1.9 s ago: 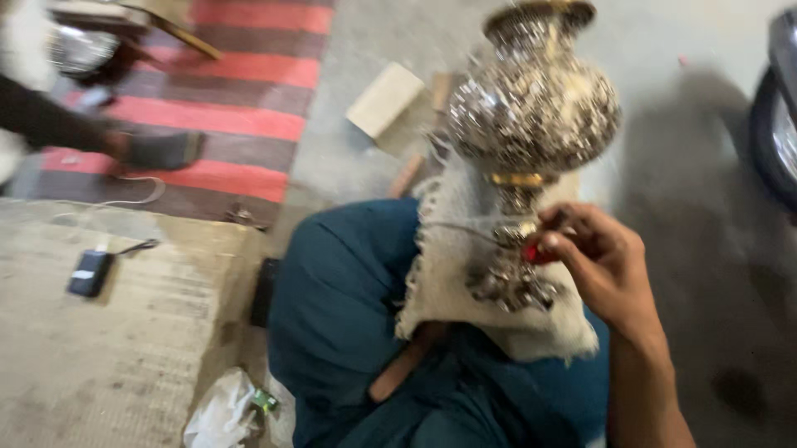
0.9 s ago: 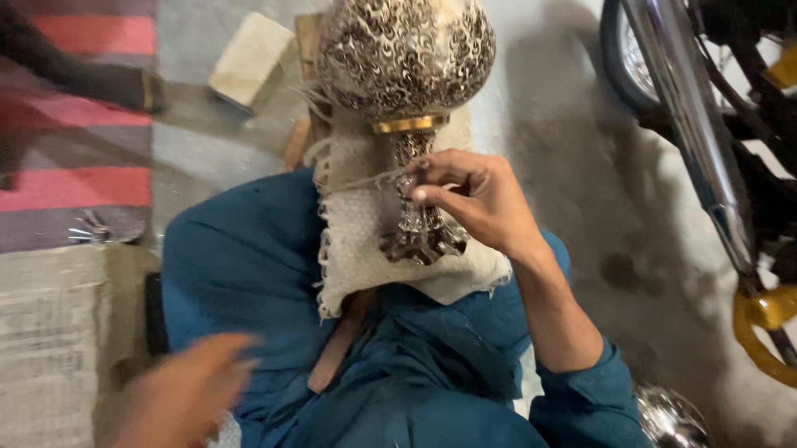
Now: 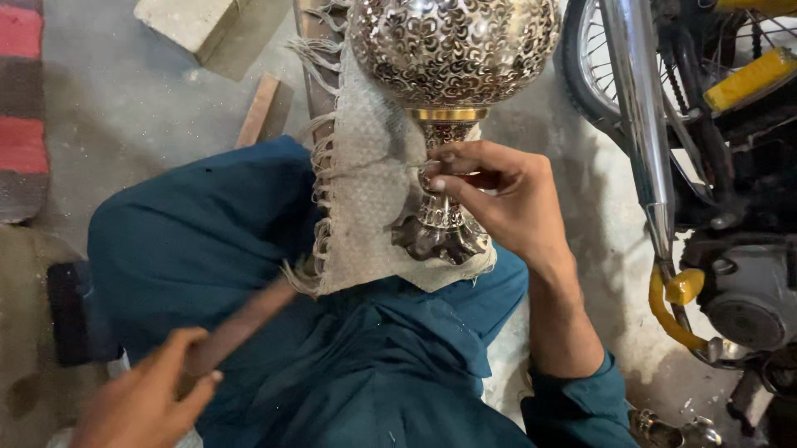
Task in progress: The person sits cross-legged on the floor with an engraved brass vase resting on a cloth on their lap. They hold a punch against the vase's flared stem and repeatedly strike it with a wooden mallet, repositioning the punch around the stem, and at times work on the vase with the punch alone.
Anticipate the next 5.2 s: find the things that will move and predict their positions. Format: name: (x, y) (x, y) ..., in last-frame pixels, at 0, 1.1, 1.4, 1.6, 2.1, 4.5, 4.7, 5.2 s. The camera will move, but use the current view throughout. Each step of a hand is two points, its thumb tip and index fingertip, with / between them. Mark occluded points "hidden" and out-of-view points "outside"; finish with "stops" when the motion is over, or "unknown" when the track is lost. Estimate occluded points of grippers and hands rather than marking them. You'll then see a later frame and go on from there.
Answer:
dark wooden mallet: (218, 345) (313, 213) (316, 199) (316, 189) (166, 191) (254, 358) (251, 346) (245, 272)
small metal punch: (446, 167) (429, 163) (429, 162) (426, 162) (466, 161) hidden hidden (529, 187)
left hand: (213, 376)/(202, 335) (313, 248)/(303, 185) (311, 233)/(308, 159) (311, 227)/(312, 150) (194, 245)/(146, 176) (284, 362)/(260, 346) (279, 350)/(254, 339) (284, 305)/(256, 276)

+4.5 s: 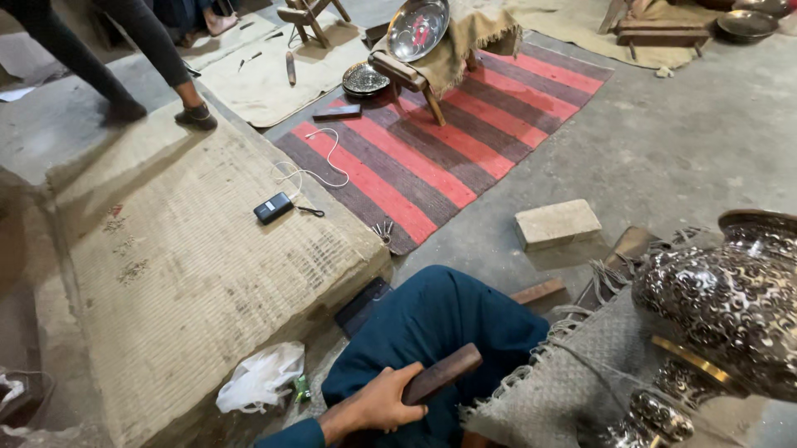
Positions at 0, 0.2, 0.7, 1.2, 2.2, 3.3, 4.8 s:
dark wooden mallet: (417, 388) (419, 384) (458, 343) (515, 353) (541, 332) (539, 309) (561, 313)
small metal punch: hidden hidden outside (650, 389) (644, 382) (645, 381) (651, 380)
left hand: (426, 411)/(424, 389) (428, 405)/(422, 385) (458, 383)/(461, 352) (507, 380)/(516, 337) (518, 350)/(553, 313) (525, 325)/(574, 288) (542, 324)/(594, 291)

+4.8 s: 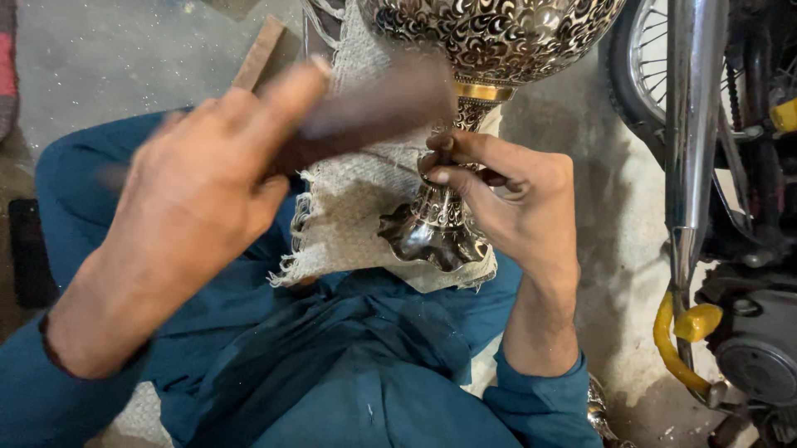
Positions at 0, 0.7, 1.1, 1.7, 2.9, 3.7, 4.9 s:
dark wooden mallet: (293, 139) (289, 143) (308, 146) (340, 150) (405, 148) (328, 148) (267, 270)
small metal punch: (438, 152) (451, 157) (462, 161) (473, 169) (498, 164) (532, 144) (538, 205)
left hand: (280, 167)/(313, 69) (292, 182)/(329, 69) (307, 182)/(360, 65) (329, 183)/(397, 59) (375, 175)/(470, 56) (310, 206)/(348, 92) (465, 268)/(475, 269)
right hand: (439, 170)/(438, 140) (451, 173)/(452, 139) (457, 174)/(460, 141) (469, 180)/(471, 157) (494, 175)/(494, 148) (529, 153)/(537, 133) (543, 200)/(550, 177)

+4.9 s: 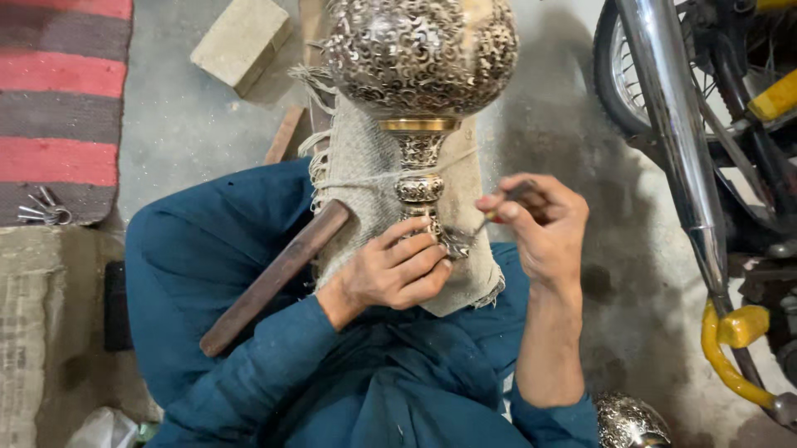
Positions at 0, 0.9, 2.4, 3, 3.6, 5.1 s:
dark wooden mallet: (276, 276) (278, 225) (271, 175) (279, 170) (293, 171) (323, 164)
small metal punch: (501, 208) (386, 174) (392, 174) (400, 176) (411, 175) (438, 176)
left hand: (442, 268)/(447, 266) (290, 262)/(278, 211) (274, 214)/(284, 136) (282, 212)/(292, 129) (288, 211)/(303, 125) (309, 201)/(348, 110)
right hand: (503, 203)/(506, 184) (389, 187)/(383, 159) (393, 188)/(393, 163) (401, 191)/(403, 168) (413, 191)/(409, 167) (437, 191)/(432, 167)

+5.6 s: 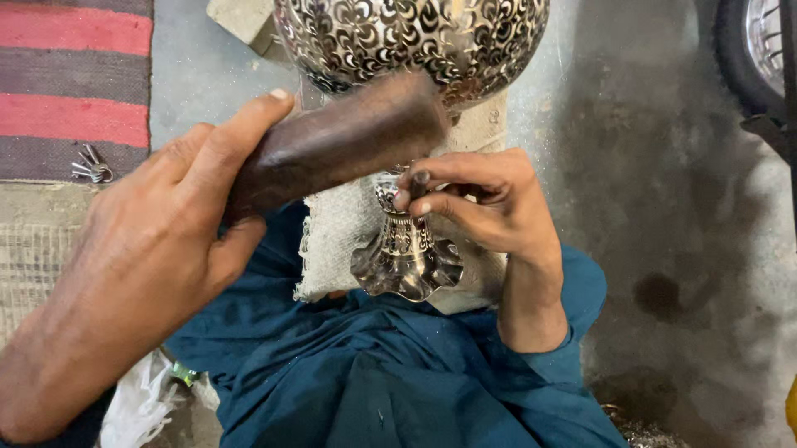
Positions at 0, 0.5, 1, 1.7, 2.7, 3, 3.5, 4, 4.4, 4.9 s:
dark wooden mallet: (261, 174) (261, 177) (243, 231) (258, 282) (255, 271) (251, 236) (240, 201) (206, 179) (198, 187) (206, 173)
small metal punch: (418, 188) (426, 195) (536, 170) (565, 260) (357, 184) (347, 179) (347, 179) (348, 182) (347, 184) (352, 180)
left hand: (246, 219)/(280, 103) (258, 209)/(296, 95) (249, 273)/(238, 194) (449, 280)/(447, 258) (271, 290)/(265, 255) (269, 266)/(259, 218) (252, 232)/(244, 175) (242, 209)/(231, 123) (236, 209)/(212, 123) (239, 204)/(222, 119)
right hand: (416, 207)/(409, 181) (421, 207)/(417, 184) (526, 173)/(532, 153) (568, 265)/(578, 237) (355, 201)/(350, 166) (345, 197)/(346, 163) (349, 196)/(346, 161) (343, 195)/(347, 171) (345, 197)/(346, 173) (353, 195)/(354, 168)

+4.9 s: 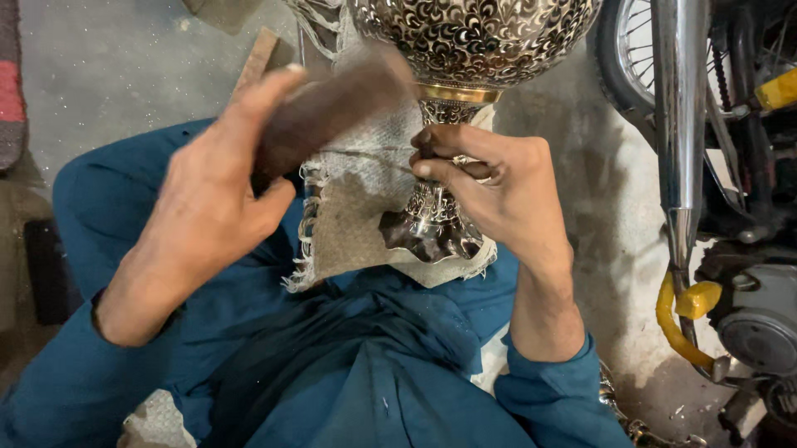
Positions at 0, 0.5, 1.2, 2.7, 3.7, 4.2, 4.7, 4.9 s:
dark wooden mallet: (284, 139) (296, 145) (297, 144) (363, 141) (412, 140) (426, 123) (288, 210) (311, 248)
small metal punch: (425, 148) (434, 148) (444, 156) (466, 157) (471, 158) (473, 158) (552, 135) (563, 176)
left hand: (286, 178)/(299, 80) (289, 176)/(301, 74) (295, 172)/(332, 67) (334, 178)/(402, 69) (371, 169)/(449, 57) (378, 164)/(470, 56) (289, 250)/(283, 168) (325, 258)/(322, 191)
right hand: (425, 163)/(427, 137) (432, 165)/(432, 137) (439, 167)/(442, 137) (464, 170)/(464, 140) (469, 169)/(466, 147) (471, 170)/(469, 147) (551, 135)/(551, 119) (570, 172)/(568, 158)

